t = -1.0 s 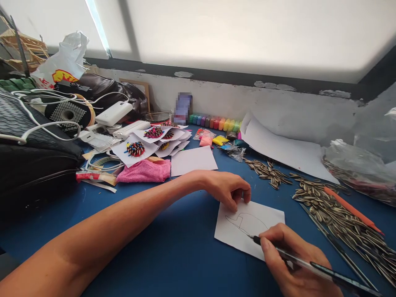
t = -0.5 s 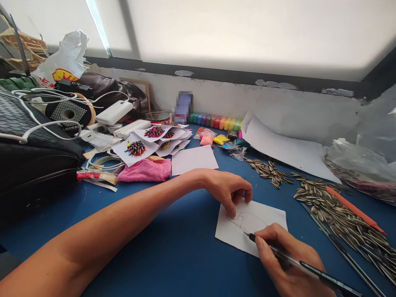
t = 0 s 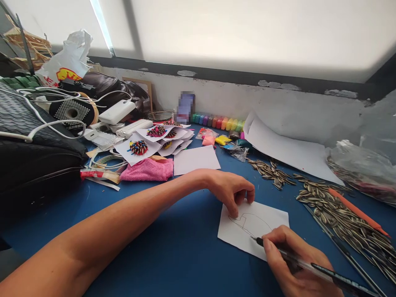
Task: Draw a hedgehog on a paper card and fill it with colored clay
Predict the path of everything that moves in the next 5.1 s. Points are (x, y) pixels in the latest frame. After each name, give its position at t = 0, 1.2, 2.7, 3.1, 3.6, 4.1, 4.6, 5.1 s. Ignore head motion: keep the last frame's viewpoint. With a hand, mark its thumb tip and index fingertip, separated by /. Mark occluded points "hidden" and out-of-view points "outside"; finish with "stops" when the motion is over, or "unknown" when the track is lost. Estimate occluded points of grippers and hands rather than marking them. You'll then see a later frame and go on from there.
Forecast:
black and clear gel pen: (304, 264) (305, 262) (307, 263) (307, 262) (314, 261) (324, 272) (319, 270) (320, 270)
right hand: (265, 238)/(267, 255) (265, 236)/(268, 254) (265, 238)/(270, 258) (267, 237)/(271, 257) (270, 236)/(273, 255) (278, 242)/(280, 262) (276, 242)/(277, 260) (277, 244)/(279, 264)

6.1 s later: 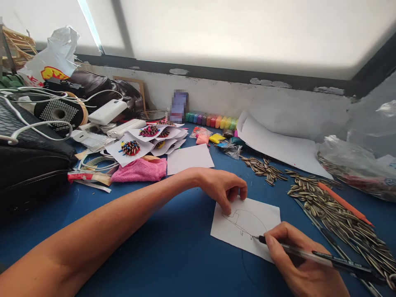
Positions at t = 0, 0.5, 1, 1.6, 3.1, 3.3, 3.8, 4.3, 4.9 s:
black and clear gel pen: (311, 257) (332, 247) (314, 248) (287, 245) (292, 250) (288, 241) (284, 236) stops
left hand: (230, 217)/(242, 203) (236, 209)/(244, 201) (240, 204)/(242, 199) (241, 204)/(242, 197) (240, 197)/(240, 200) (240, 196)/(240, 199) (242, 195)/(243, 197) stops
right hand: (268, 235)/(271, 254) (285, 223)/(282, 230) (268, 222)/(269, 229) (258, 224)/(256, 232) (260, 226)/(261, 240) (260, 223)/(258, 228) (257, 216)/(254, 224) (255, 217)/(252, 222) (255, 220)/(253, 226)

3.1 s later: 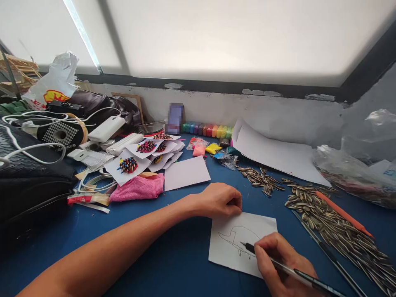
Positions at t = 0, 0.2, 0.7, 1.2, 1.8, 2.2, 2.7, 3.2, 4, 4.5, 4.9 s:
black and clear gel pen: (286, 269) (282, 259) (279, 254) (277, 253) (278, 254) (284, 252) (281, 253) (293, 252) (287, 252) stops
right hand: (254, 244)/(257, 258) (255, 240)/(254, 245) (252, 233)/(250, 240) (249, 234)/(248, 238) (250, 237)/(249, 242) (255, 234)/(253, 237) (253, 233)/(252, 238) (261, 232)/(259, 236) (257, 232)/(255, 238) (258, 233)/(256, 239) (259, 233)/(259, 238)

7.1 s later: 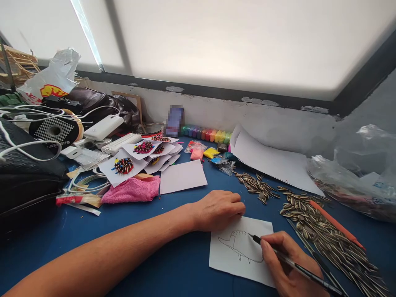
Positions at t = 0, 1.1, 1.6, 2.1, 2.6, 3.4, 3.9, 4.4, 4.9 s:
black and clear gel pen: (291, 263) (289, 267) (293, 264) (295, 265) (301, 268) (297, 267) (304, 267) (300, 267) (301, 270)
right hand: (261, 241)/(261, 249) (262, 242)/(262, 254) (263, 239)/(263, 251) (264, 241)/(264, 253) (269, 241)/(271, 254) (267, 243)/(268, 256) (270, 241)/(271, 257) (268, 243)/(270, 256) (269, 245)/(272, 262)

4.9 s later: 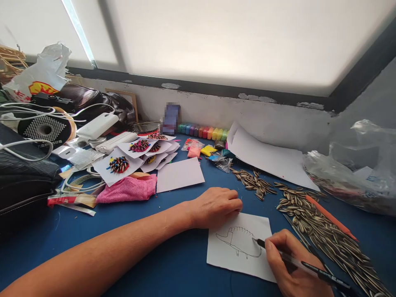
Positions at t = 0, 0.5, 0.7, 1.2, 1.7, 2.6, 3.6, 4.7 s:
black and clear gel pen: (297, 263) (304, 264) (302, 264) (302, 265) (283, 268) (273, 264) (282, 265) (284, 263)
right hand: (266, 240)/(269, 256) (270, 239)/(272, 256) (269, 239)/(271, 255) (268, 239)/(272, 257) (252, 243)/(253, 250) (246, 243)/(245, 250) (252, 241)/(252, 248) (253, 240)/(254, 249)

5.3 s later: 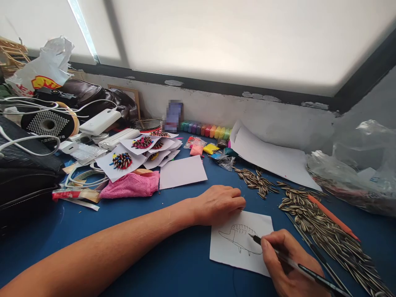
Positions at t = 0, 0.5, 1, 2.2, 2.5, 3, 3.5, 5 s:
black and clear gel pen: (293, 264) (294, 263) (301, 264) (304, 265) (316, 268) (310, 266) (317, 267) (278, 268)
right hand: (261, 238)/(263, 249) (263, 237)/(264, 251) (267, 240)/(269, 253) (268, 241)/(273, 257) (274, 239)/(278, 259) (273, 240)/(279, 261) (275, 239)/(279, 259) (250, 245)/(251, 254)

